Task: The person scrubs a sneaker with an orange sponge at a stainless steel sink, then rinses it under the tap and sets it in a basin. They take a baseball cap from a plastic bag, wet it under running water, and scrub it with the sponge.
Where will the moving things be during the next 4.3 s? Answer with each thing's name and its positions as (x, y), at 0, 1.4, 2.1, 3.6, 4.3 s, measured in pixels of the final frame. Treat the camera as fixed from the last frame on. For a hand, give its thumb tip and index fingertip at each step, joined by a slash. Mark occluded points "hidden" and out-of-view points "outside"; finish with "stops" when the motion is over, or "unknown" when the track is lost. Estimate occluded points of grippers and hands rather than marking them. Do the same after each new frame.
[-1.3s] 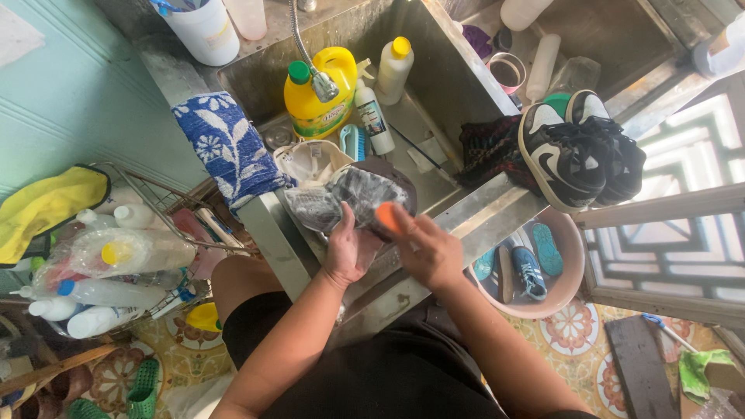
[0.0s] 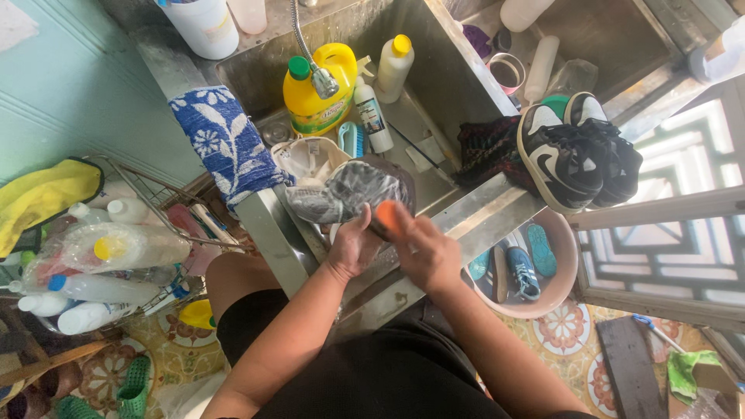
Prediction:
dark baseball cap: (359, 193) (365, 195) (338, 146) (370, 204) (370, 204)
orange scrubbing sponge: (389, 216) (414, 204) (343, 236) (402, 191) (389, 202)
left hand: (359, 201)/(390, 204) (341, 190)/(385, 186) (306, 163)/(330, 133) (375, 231)/(384, 221) (343, 196)/(385, 196)
right hand: (398, 230)/(400, 200) (416, 221)/(419, 194) (342, 241)/(342, 237) (401, 218)/(400, 189) (396, 223)/(390, 196)

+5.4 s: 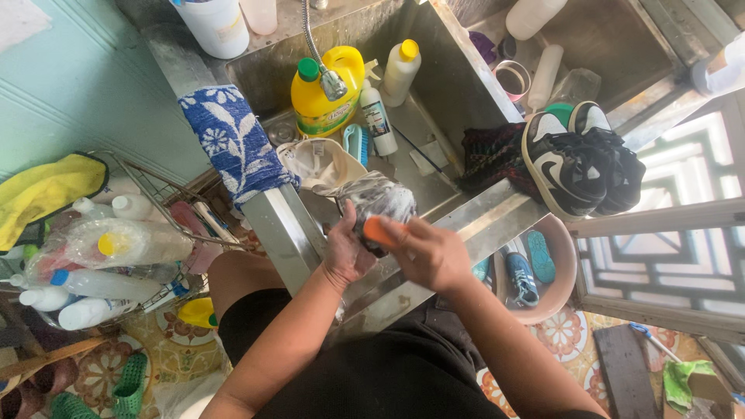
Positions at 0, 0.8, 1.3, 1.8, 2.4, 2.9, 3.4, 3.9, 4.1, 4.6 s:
dark baseball cap: (377, 207) (380, 208) (382, 213) (381, 208) (373, 204) (351, 163) (334, 164) (336, 161) (363, 179) (365, 184)
orange scrubbing sponge: (380, 232) (387, 227) (431, 196) (368, 249) (447, 175) (371, 220) (400, 207) (437, 191) (396, 193) (370, 207)
left hand: (349, 200)/(386, 201) (346, 200)/(386, 195) (343, 201)/(381, 195) (346, 201)/(390, 207) (322, 192)/(371, 181) (340, 182)/(344, 152) (315, 169)/(331, 149) (317, 165)/(345, 153) (339, 182)/(375, 172) (337, 189)/(378, 190)
right hand: (408, 234)/(397, 208) (404, 233)/(394, 209) (420, 225)/(413, 198) (397, 243)/(384, 218) (443, 192)/(452, 168) (388, 231)/(382, 220) (338, 239)/(325, 240) (441, 218)/(437, 177) (406, 211)/(412, 178) (384, 222)/(380, 192)

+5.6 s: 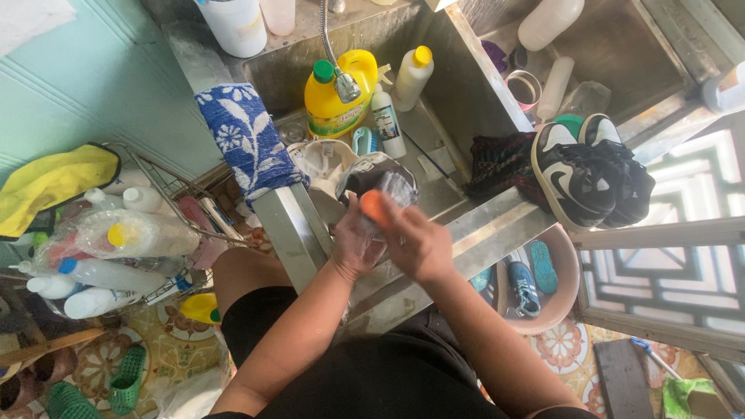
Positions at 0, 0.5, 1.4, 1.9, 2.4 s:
dark baseball cap: (380, 186) (388, 199) (389, 203) (396, 195) (400, 206)
orange scrubbing sponge: (376, 207) (413, 180) (406, 187) (390, 203) (430, 180)
left hand: (351, 191)/(388, 193) (361, 200)/(393, 196) (377, 212)/(405, 208) (388, 219)/(407, 205) (397, 235)/(408, 218)
right hand: (396, 216)/(397, 186) (406, 207)/(407, 174) (414, 208)/(409, 177) (412, 211)/(410, 177) (424, 210)/(424, 177)

